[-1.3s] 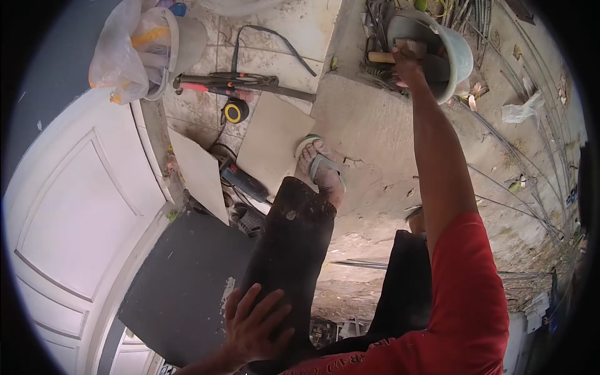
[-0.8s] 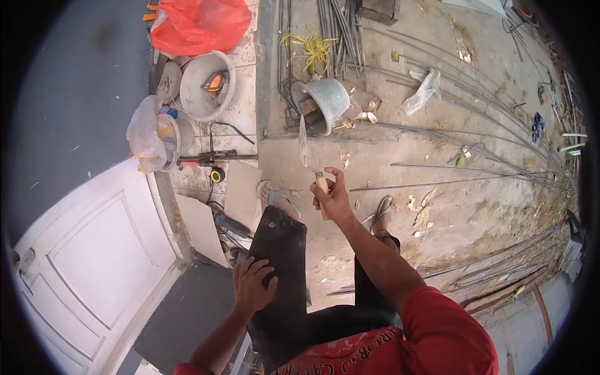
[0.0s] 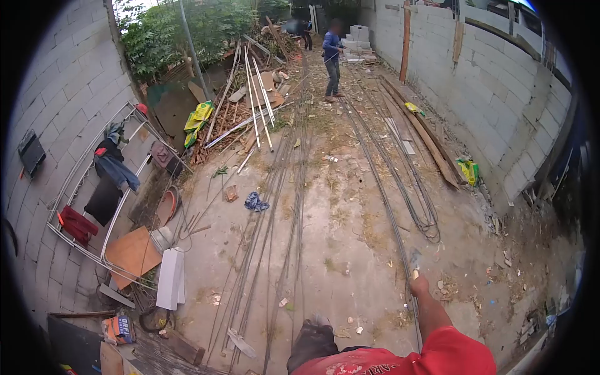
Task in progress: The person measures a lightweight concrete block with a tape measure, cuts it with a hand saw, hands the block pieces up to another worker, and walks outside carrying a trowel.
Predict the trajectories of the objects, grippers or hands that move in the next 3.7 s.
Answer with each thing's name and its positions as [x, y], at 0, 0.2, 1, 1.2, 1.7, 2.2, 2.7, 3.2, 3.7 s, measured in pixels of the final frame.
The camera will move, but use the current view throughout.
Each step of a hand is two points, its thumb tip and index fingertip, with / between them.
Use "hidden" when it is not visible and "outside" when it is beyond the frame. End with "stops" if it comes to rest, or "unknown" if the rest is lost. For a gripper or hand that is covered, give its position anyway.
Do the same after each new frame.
metal trowel with wooden handle: [414, 264] [398, 291] [432, 224] [448, 213] [447, 156] [433, 119] [422, 95] [413, 99] [397, 85]
left hand: [283, 344]/[279, 345] [284, 324]/[278, 330] [356, 179]/[342, 170] [381, 219]/[371, 217] [400, 159]/[395, 163] [430, 106]/[429, 108] [391, 119]/[389, 123] [381, 78]/[379, 80] [373, 77]/[371, 79]
right hand: [409, 281]/[418, 280] [400, 305]/[406, 305] [434, 232]/[438, 234] [448, 220]/[451, 223] [447, 164]/[449, 166] [455, 158]/[456, 160] [423, 98]/[425, 100] [413, 100]/[416, 101] [397, 85]/[399, 87]

